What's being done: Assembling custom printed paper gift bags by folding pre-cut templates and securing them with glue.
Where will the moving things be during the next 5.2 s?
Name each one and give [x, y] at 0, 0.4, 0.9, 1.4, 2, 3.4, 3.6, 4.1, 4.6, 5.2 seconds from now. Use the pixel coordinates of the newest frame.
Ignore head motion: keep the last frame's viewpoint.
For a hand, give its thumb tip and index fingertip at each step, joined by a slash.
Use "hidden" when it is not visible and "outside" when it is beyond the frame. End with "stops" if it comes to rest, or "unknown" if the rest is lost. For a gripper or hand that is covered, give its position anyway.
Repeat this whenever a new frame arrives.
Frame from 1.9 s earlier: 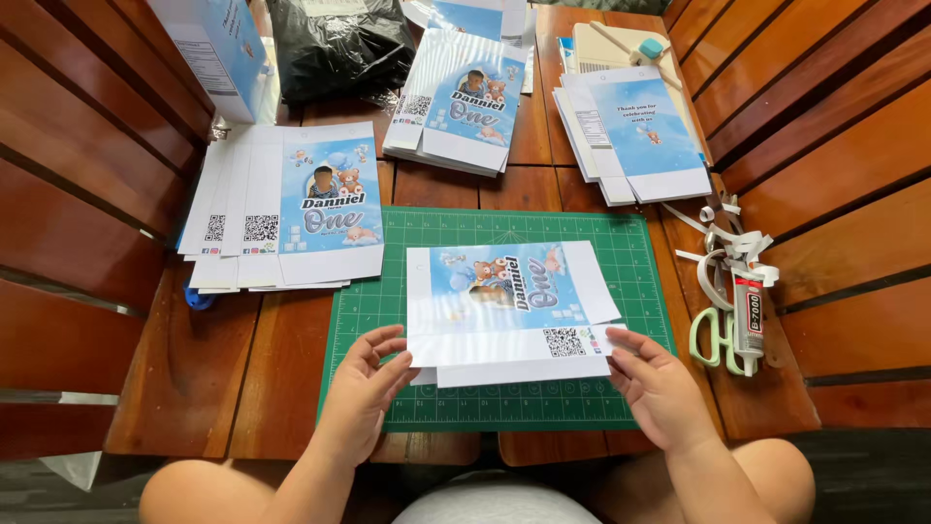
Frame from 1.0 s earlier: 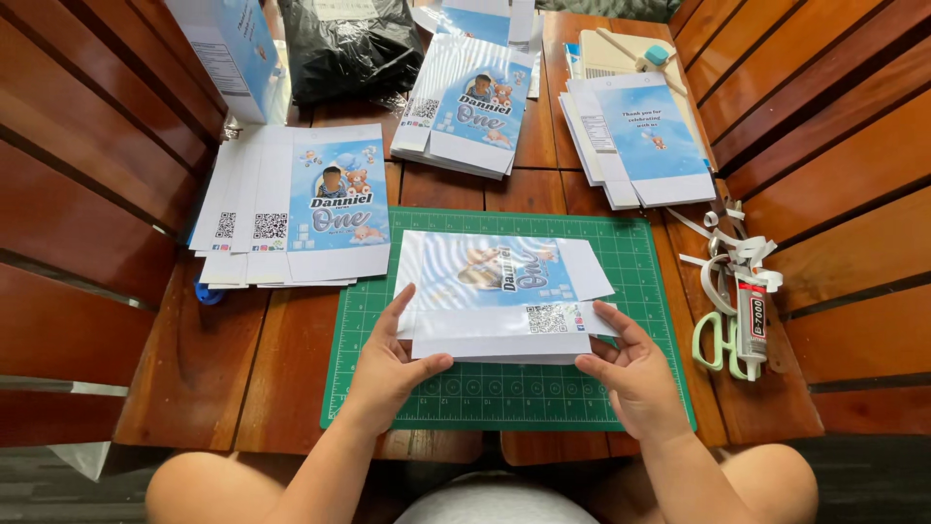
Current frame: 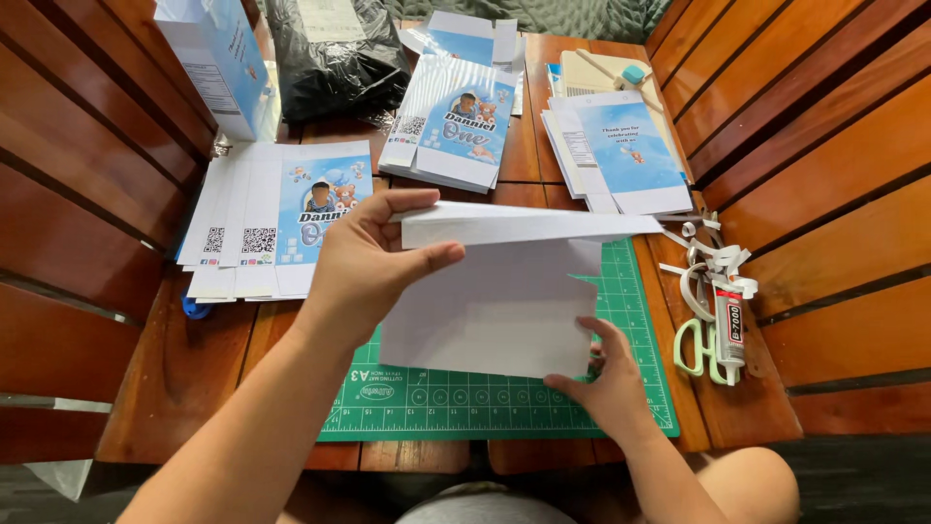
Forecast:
blue and white printed paper bag template: [498, 288] [490, 278] [479, 284] [474, 290] [486, 284] stops
left hand: [459, 252]/[438, 201] [439, 230]/[418, 188] [430, 236]/[411, 195] [426, 273]/[411, 232] [429, 283]/[417, 244] [416, 311]/[409, 247] [416, 309]/[408, 246] stops
right hand: [553, 377]/[586, 324] [544, 386]/[561, 345] [564, 366]/[560, 352] [570, 349]/[574, 345] [575, 320]/[603, 253] [565, 314]/[574, 268] [560, 326]/[577, 270] [559, 317]/[577, 274] stops

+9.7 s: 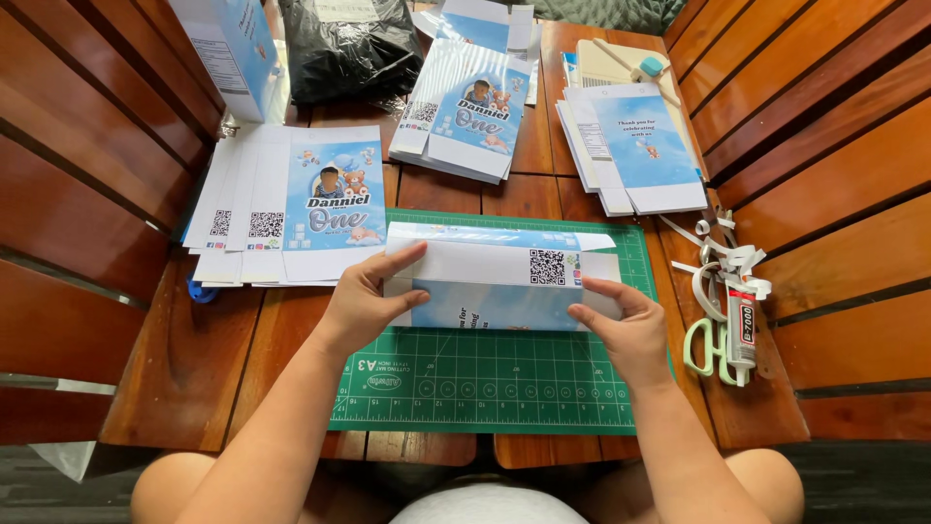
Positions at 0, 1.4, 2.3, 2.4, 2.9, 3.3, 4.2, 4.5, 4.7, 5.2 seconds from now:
blue and white printed paper bag template: [500, 277] [498, 331] [494, 342] [494, 342] [498, 345] [494, 343] [499, 324] [498, 317] stops
left hand: [431, 301]/[424, 244] [459, 220]/[458, 208] [467, 262]/[463, 252] [467, 262]/[463, 251] [476, 264]/[481, 267] [505, 306]/[492, 265] [512, 309]/[510, 252] [515, 315]/[514, 279] [519, 327]/[521, 284] [518, 333]/[521, 285]
right hand: [563, 310]/[583, 276] [618, 334]/[621, 309] [556, 308]/[530, 299] [546, 310]/[527, 303] [517, 320]/[513, 281] [519, 316]/[514, 280] [530, 280]/[528, 272] [552, 292]/[562, 275] [544, 295]/[569, 286] [533, 235]/[553, 250]

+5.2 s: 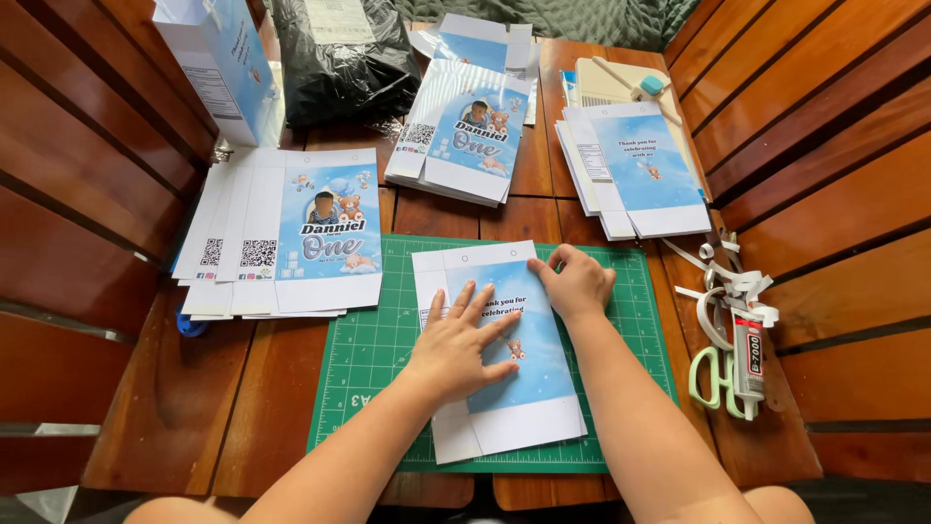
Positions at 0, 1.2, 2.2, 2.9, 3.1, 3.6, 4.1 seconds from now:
left hand: [518, 367]/[520, 315] [521, 366]/[520, 314] [518, 365]/[519, 314] [518, 364]/[518, 314] [521, 364]/[519, 314] [529, 358]/[529, 316] [565, 300]/[548, 254]
right hand: [533, 261]/[553, 276] [534, 337]/[566, 337] [555, 381]/[589, 370] [519, 259]/[549, 256] [529, 283]/[560, 279] [553, 386]/[570, 371] [562, 405]/[550, 385]

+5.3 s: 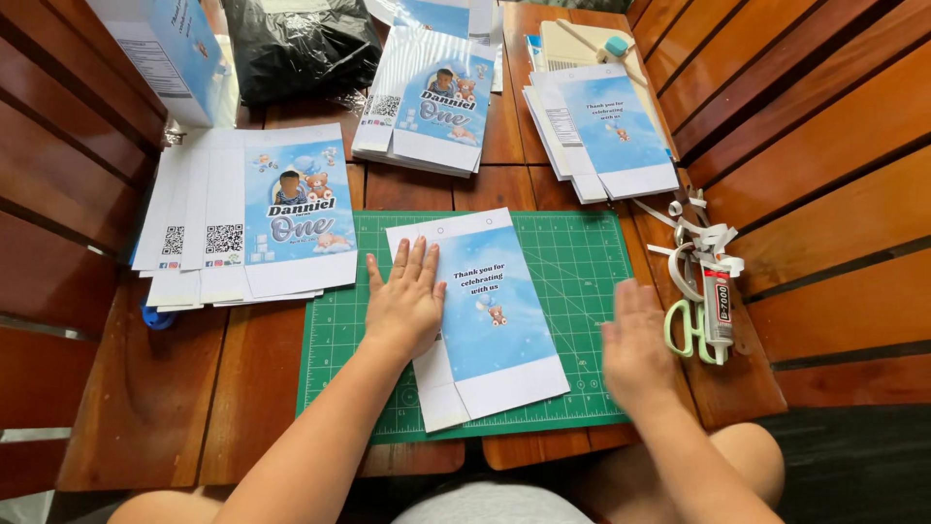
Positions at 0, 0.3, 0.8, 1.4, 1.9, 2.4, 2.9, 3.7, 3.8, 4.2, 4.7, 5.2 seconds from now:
blue and white printed paper bag template: [476, 317] [476, 317] [476, 317] [476, 317] [476, 317] [476, 315] [479, 322] [473, 298] stops
right hand: [605, 325]/[624, 284] [518, 345]/[514, 323] [412, 380]/[447, 340] [387, 243]/[422, 242] [450, 392]/[481, 358] [512, 307]/[542, 275] [516, 361]/[464, 319] [526, 302]/[532, 273] [525, 304]/[529, 282] [514, 344]/[534, 303] [497, 226]/[525, 230] [518, 316]/[550, 303]

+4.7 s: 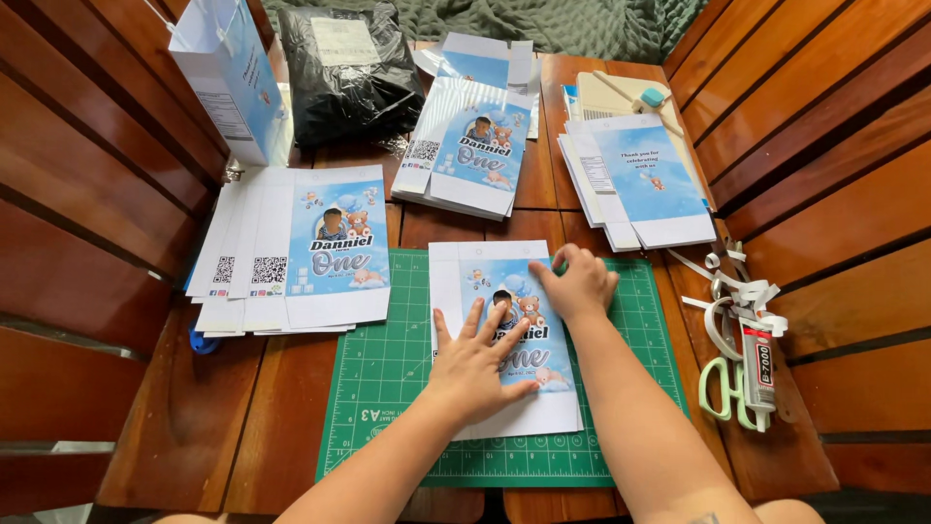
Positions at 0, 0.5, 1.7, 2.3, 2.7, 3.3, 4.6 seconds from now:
left hand: [541, 387]/[529, 324] [540, 387]/[528, 323] [523, 364]/[505, 315] [446, 408]/[413, 378] [449, 411]/[414, 385] [452, 413]/[416, 380] [462, 404]/[465, 370]
right hand: [528, 267]/[557, 272] [546, 360]/[579, 348] [553, 381]/[587, 391] [438, 395]/[469, 372] [426, 298]/[463, 290] [439, 335]/[473, 326] [538, 308]/[569, 286]

